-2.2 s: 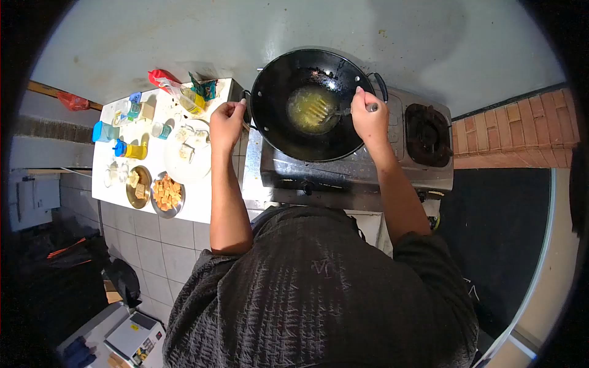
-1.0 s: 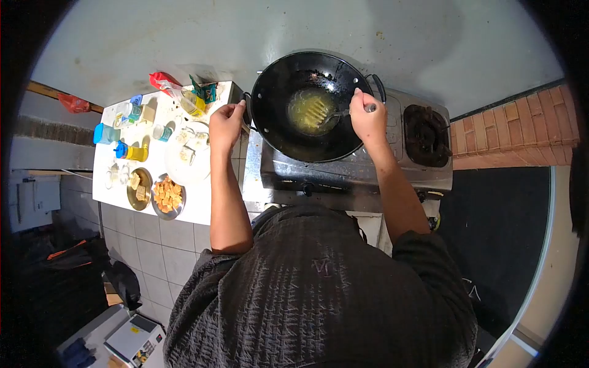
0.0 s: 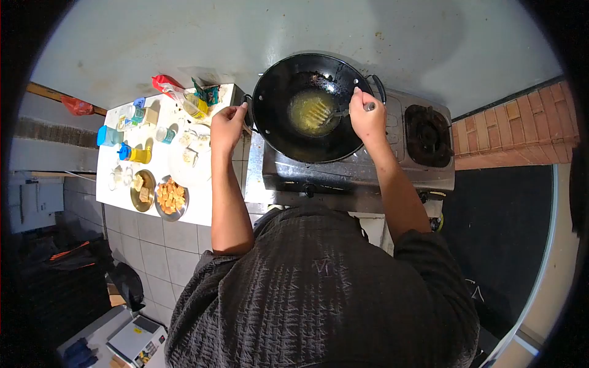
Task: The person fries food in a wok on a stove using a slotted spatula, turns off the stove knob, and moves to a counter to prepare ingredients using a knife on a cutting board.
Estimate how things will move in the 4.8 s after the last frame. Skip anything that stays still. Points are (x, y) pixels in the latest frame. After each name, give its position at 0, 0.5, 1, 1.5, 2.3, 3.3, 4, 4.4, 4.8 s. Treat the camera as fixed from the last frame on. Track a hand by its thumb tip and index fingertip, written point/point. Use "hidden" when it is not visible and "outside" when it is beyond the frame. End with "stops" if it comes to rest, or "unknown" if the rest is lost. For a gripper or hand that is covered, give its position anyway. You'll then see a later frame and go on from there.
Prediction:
slotted metal spatula: (339, 114) (339, 114) (339, 114) (339, 114) (339, 114) (339, 114) (355, 98) (336, 104) (333, 111)
battered golden fritter: (315, 114) (315, 113) (314, 114) (314, 113) (314, 113) (314, 114) (312, 114) (305, 115) (296, 118)
left hand: (246, 104)/(242, 113) (245, 104)/(241, 113) (245, 104)/(243, 113) (245, 105)/(243, 112) (245, 105)/(243, 112) (245, 104)/(243, 112) (243, 106)/(243, 114) (237, 105)/(236, 113) (233, 106)/(234, 115)

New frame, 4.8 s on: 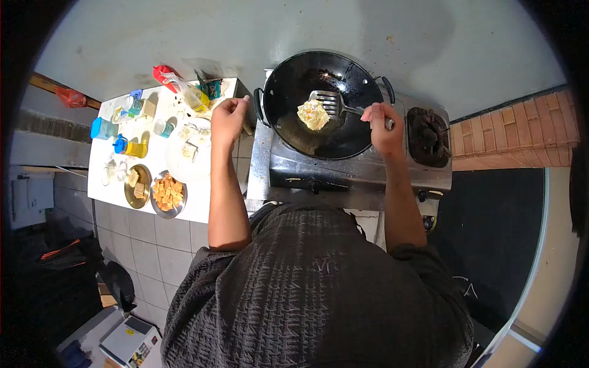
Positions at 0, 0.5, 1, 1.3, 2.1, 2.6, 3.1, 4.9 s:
slotted metal spatula: (350, 109) (349, 115) (363, 114) (348, 117) (341, 120) (346, 116) (341, 119) (339, 118)
right hand: (374, 105)/(368, 119) (369, 119)/(364, 129) (390, 108)/(379, 120) (383, 98)/(369, 114) (367, 102)/(359, 120) (376, 98)/(364, 114) (367, 102)/(358, 119) (362, 99)/(356, 115)

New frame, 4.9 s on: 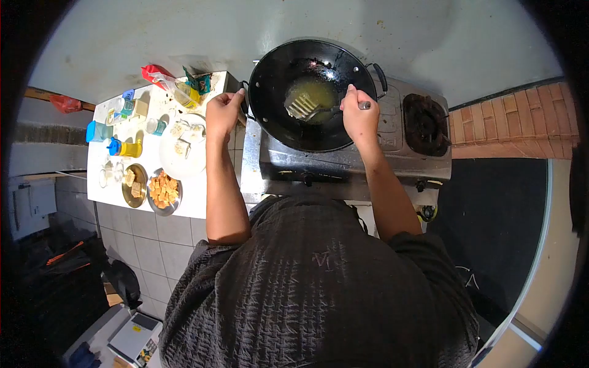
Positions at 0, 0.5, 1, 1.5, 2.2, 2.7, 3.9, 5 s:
slotted metal spatula: (327, 109) (327, 109) (328, 109) (328, 109) (328, 109) (329, 106) (349, 103) (353, 89)

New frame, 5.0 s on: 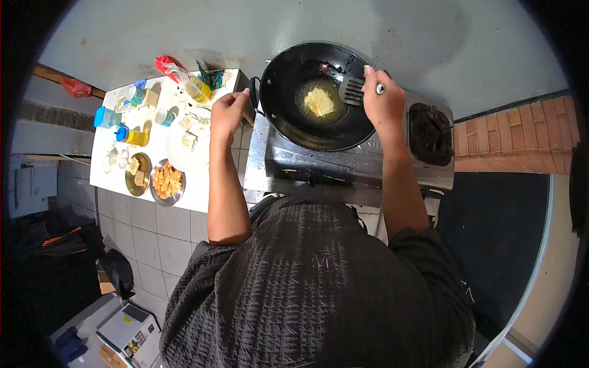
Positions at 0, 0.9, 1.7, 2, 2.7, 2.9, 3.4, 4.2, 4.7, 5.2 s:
slotted metal spatula: (362, 91) (356, 89) (361, 93) (349, 92) (363, 93) (363, 87) (358, 86) (362, 90) stops
right hand: (369, 67)/(372, 85) (369, 64)/(371, 82) (370, 55)/(371, 72) (369, 55)/(363, 73) (375, 57)/(376, 72) stops

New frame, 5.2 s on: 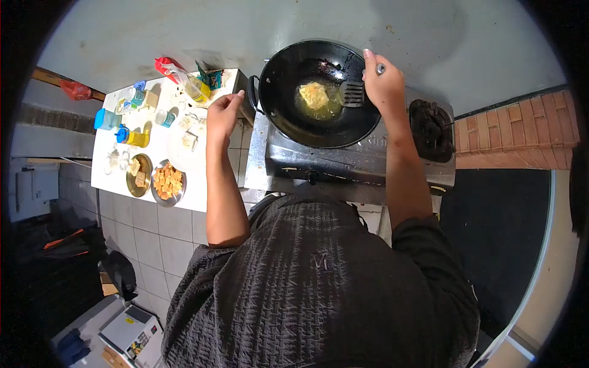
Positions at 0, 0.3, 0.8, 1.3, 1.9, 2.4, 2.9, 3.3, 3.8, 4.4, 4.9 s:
slotted metal spatula: (362, 87) (359, 92) (364, 90) (356, 98) (350, 99) (368, 83) (376, 83) (362, 82) (365, 73) stops
left hand: (241, 94)/(242, 102) (241, 92)/(242, 99) (243, 89)/(243, 96) (246, 85)/(243, 98) (247, 87)/(243, 100) (244, 84)/(241, 97) (251, 87)/(245, 100) (252, 87)/(251, 97) (252, 89)/(248, 102) (249, 94)/(245, 105) (247, 94)/(244, 106)
right hand: (369, 52)/(371, 68) (367, 53)/(369, 70) (378, 67)/(375, 81) (363, 93)/(367, 99) (356, 100)/(360, 109) (398, 91)/(388, 95) (387, 85)/(387, 92) (371, 74)/(372, 84) (375, 60)/(375, 74) (361, 51)/(367, 67) (364, 47)/(371, 63)

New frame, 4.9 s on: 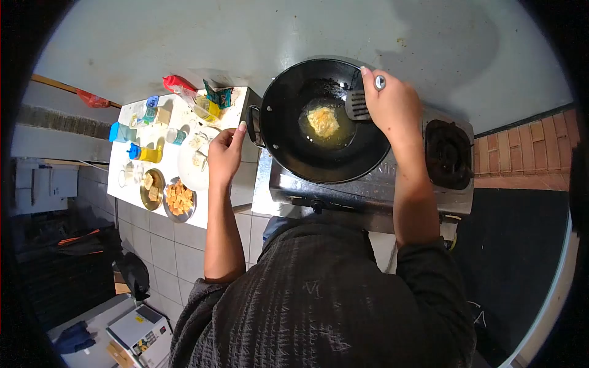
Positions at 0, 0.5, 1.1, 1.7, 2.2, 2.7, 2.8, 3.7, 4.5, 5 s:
slotted metal spatula: (364, 99) (363, 105) (363, 108) (351, 112) (371, 112) (371, 110) (368, 112) (360, 107) (355, 107) (358, 114)
left hand: (242, 126)/(242, 136) (242, 124)/(241, 134) (237, 126)/(238, 135) (238, 123)/(238, 134) (230, 125)/(230, 133) (235, 126)/(235, 134) (235, 125)/(235, 135) (242, 116)/(239, 126) (247, 118)/(243, 128) (252, 117)/(245, 127)
right hand: (366, 70)/(375, 89) (367, 74)/(375, 92) (369, 75)/(376, 92) (356, 83)/(364, 103) (373, 86)/(380, 101) (375, 86)/(380, 100) (374, 87)/(378, 101) (376, 82)/(378, 97) (365, 88)/(368, 99) (366, 117)/(368, 117)

